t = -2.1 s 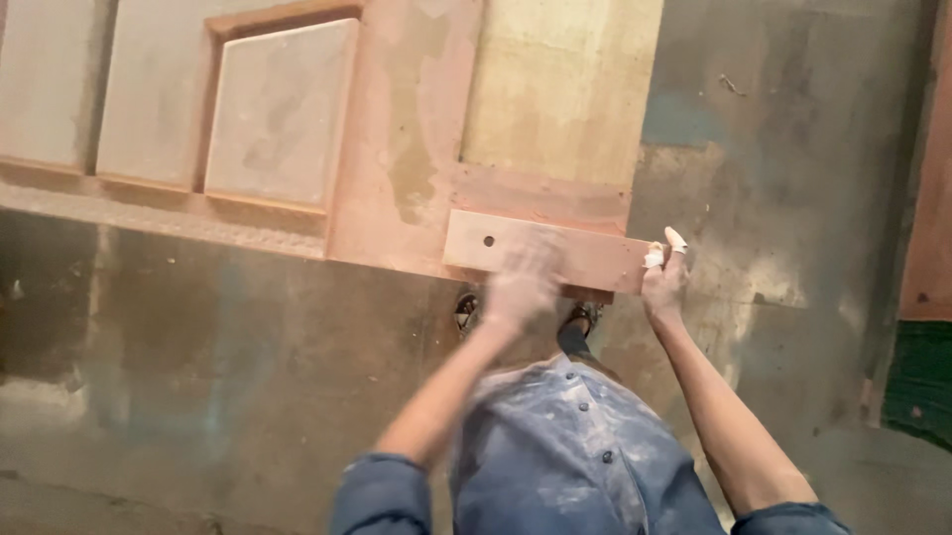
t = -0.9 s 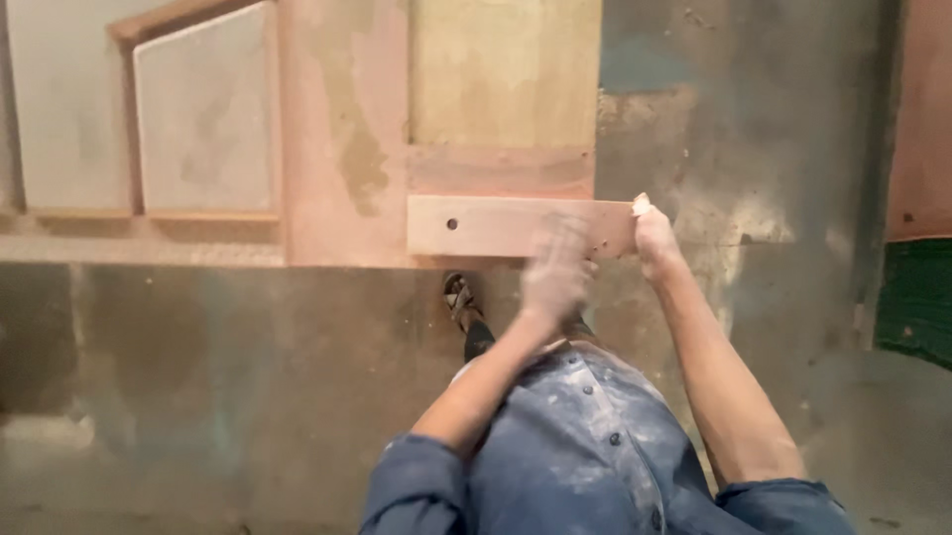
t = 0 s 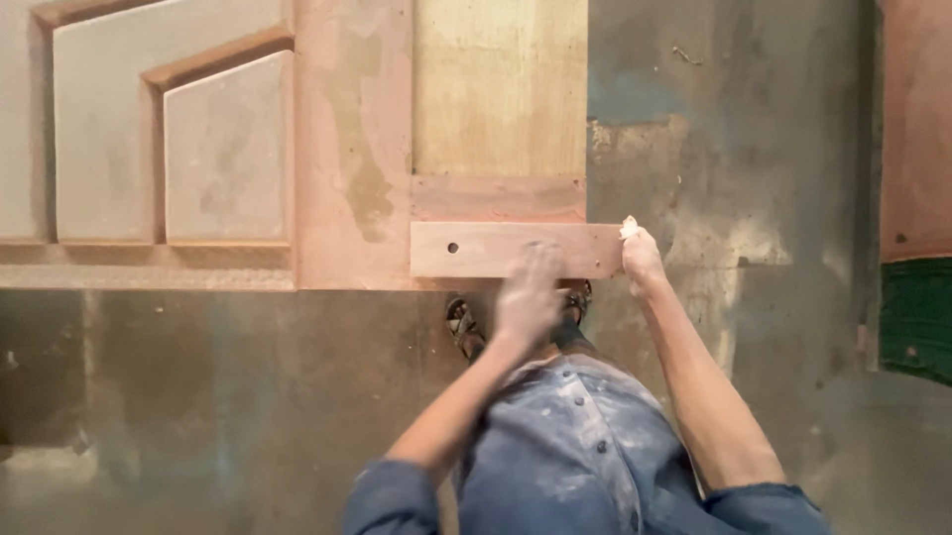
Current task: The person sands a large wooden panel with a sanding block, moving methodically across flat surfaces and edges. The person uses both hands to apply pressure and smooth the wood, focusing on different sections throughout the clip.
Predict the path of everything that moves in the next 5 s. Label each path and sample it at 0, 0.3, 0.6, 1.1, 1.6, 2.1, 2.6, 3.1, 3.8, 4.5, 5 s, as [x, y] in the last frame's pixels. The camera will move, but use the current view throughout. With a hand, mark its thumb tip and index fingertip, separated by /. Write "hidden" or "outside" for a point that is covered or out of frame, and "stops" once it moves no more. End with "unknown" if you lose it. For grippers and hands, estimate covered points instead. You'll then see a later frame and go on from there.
dark gray sanding block: [544, 250] hidden hidden hidden hidden hidden hidden hidden hidden hidden [510, 213]
left hand: [563, 293]/[553, 252] [464, 281]/[450, 243] [603, 293]/[600, 247] [557, 291]/[580, 250] [524, 289]/[540, 242] [520, 290]/[549, 257] [548, 273]/[586, 249] [569, 286]/[607, 267] [579, 295]/[619, 285] [540, 255]/[556, 211] [495, 251]/[505, 213]
right hand: [628, 219]/[614, 233] [630, 229]/[615, 240] [635, 225]/[612, 237] [710, 353]/[683, 351] [714, 366]/[699, 359] [579, 285]/[568, 267] [575, 294]/[575, 272] [567, 296]/[566, 277] [558, 280]/[574, 280] [583, 296]/[573, 279] [588, 300]/[580, 283]

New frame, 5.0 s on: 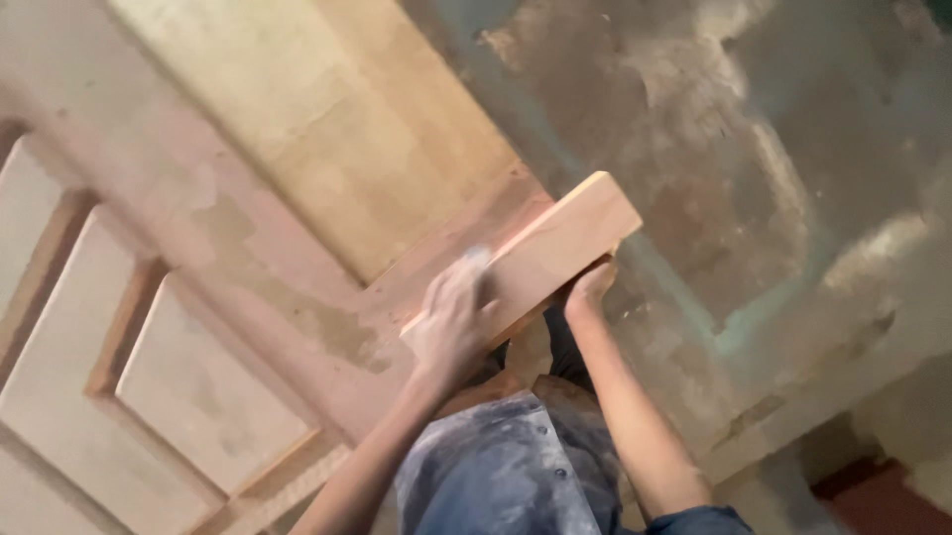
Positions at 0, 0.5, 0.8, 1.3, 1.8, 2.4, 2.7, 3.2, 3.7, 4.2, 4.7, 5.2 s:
dark gray sanding block: [474, 260] [361, 358] [426, 309] [475, 251] [453, 298] [499, 254] [395, 332] [419, 327] [447, 296] [471, 276] [527, 237] hidden
left hand: [491, 309]/[471, 264] [358, 374]/[382, 369] [437, 322]/[454, 312] [411, 340]/[386, 342] [417, 347]/[399, 358] [416, 341]/[401, 354] [418, 339]/[402, 354] [417, 341]/[402, 354] [413, 341]/[401, 350] [415, 334]/[392, 343] [480, 277]/[464, 274] [495, 268]/[479, 265]
right hand: [608, 244]/[588, 230] [618, 261]/[602, 250] [434, 298]/[409, 283] [491, 247]/[468, 243] [483, 276]/[446, 292] [520, 236]/[477, 260] [414, 325]/[382, 336] [433, 307]/[422, 316] [474, 272]/[448, 290] [496, 256]/[455, 276] [540, 221]/[506, 242] [635, 148]/[601, 166]

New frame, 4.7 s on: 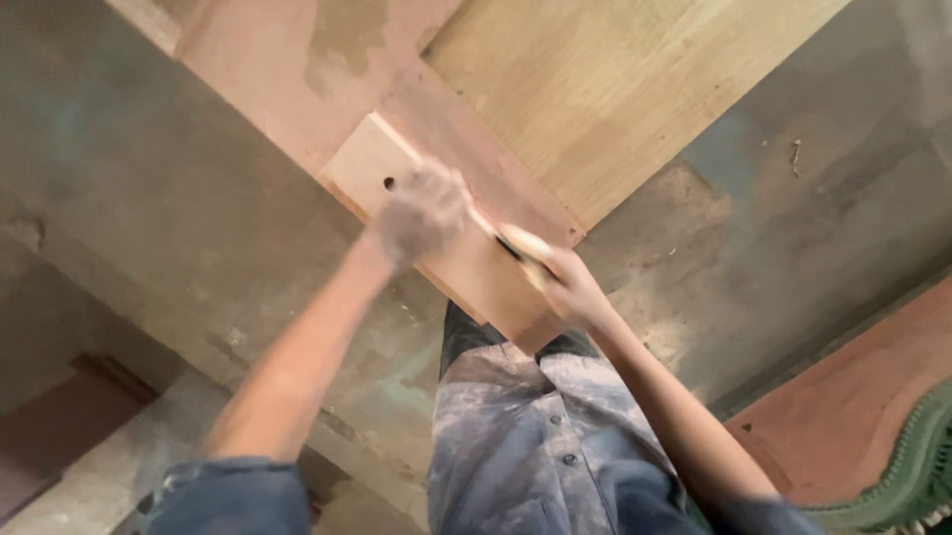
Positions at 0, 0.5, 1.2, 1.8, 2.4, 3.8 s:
dark gray sanding block: [510, 248] hidden hidden [525, 245] [457, 169] [502, 208]
left hand: [461, 201]/[462, 183] [474, 218]/[475, 200] [471, 212]/[465, 201] [386, 134]/[342, 123] stops
right hand: [528, 260]/[504, 227] [599, 334]/[581, 305] [579, 325]/[567, 311] [527, 249]/[541, 249] [447, 158]/[473, 172] [517, 218]/[527, 179]

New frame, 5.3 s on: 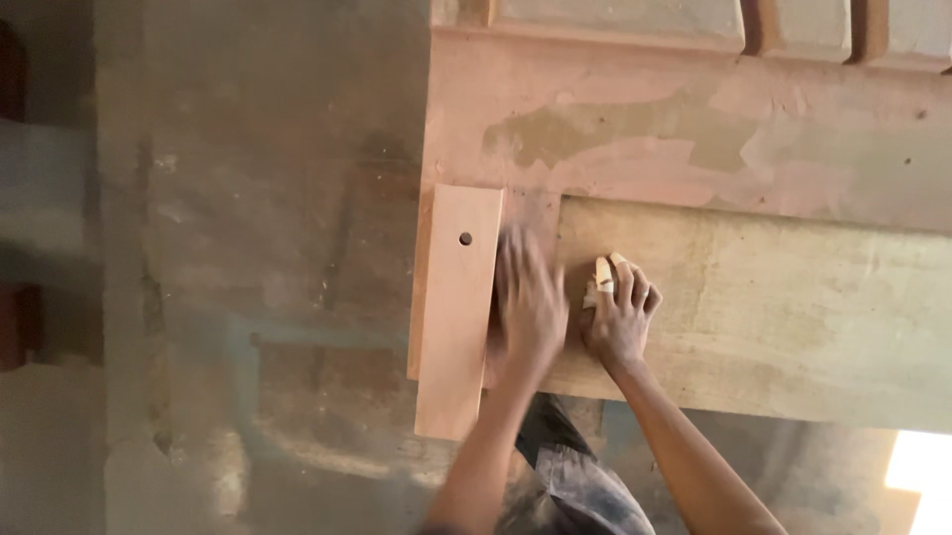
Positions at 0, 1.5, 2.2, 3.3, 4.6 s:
dark gray sanding block: [507, 250] [504, 240] [517, 341] [543, 319] hidden
left hand: [560, 264]/[525, 228] [563, 276]/[525, 243] [560, 352]/[536, 312] [576, 353]/[552, 312] [569, 324]/[543, 281]

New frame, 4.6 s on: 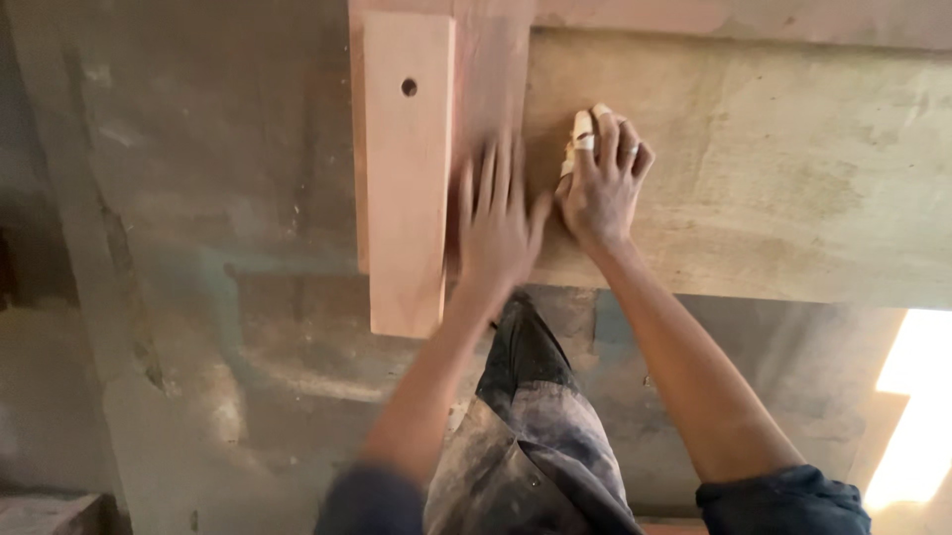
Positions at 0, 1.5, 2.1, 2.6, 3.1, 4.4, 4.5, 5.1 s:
dark gray sanding block: hidden [479, 276] [472, 298] [469, 277] [481, 272] [500, 249] [503, 255] [470, 266]
left hand: [545, 198]/[512, 146] [500, 295]/[495, 252] [496, 344]/[487, 303] [492, 329]/[476, 285] [497, 305]/[490, 259] [502, 309]/[501, 262] [508, 314]/[508, 267] [498, 310]/[491, 262]
right hand: [573, 164]/[582, 124] [577, 165]/[585, 123] [581, 168]/[586, 120] [580, 168]/[587, 119] [586, 169]/[590, 123] stops

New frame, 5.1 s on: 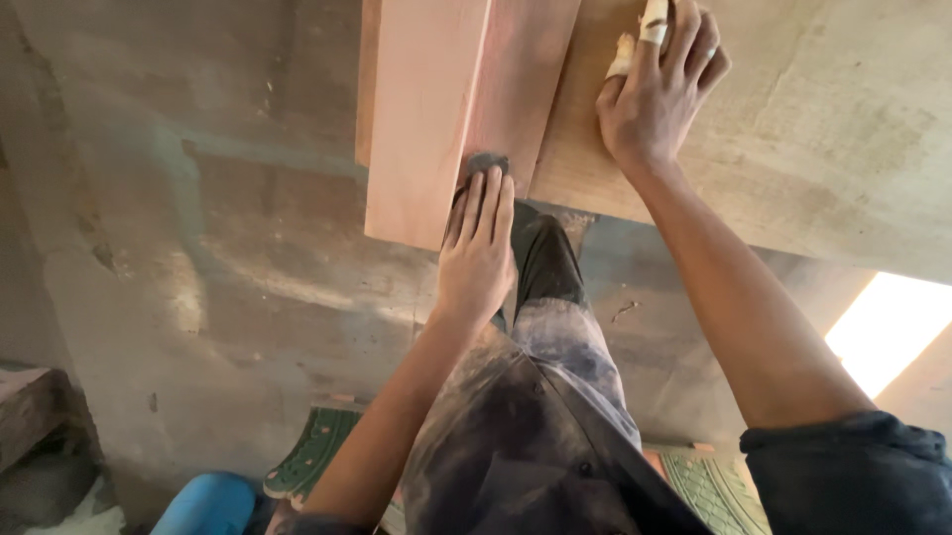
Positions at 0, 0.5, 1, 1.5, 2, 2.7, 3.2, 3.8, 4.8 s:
dark gray sanding block: [485, 169] [480, 131] [514, 35] [514, 85] [506, 114] outside [528, 85] hidden hidden
left hand: [508, 224]/[511, 167] [560, 171]/[509, 112] [574, 109]/[544, 45] [564, 125]/[550, 63] [553, 144]/[536, 89] [579, 96]/[566, 29] [576, 121]/[559, 55] [580, 68]/[544, 2] [581, 53]/outside

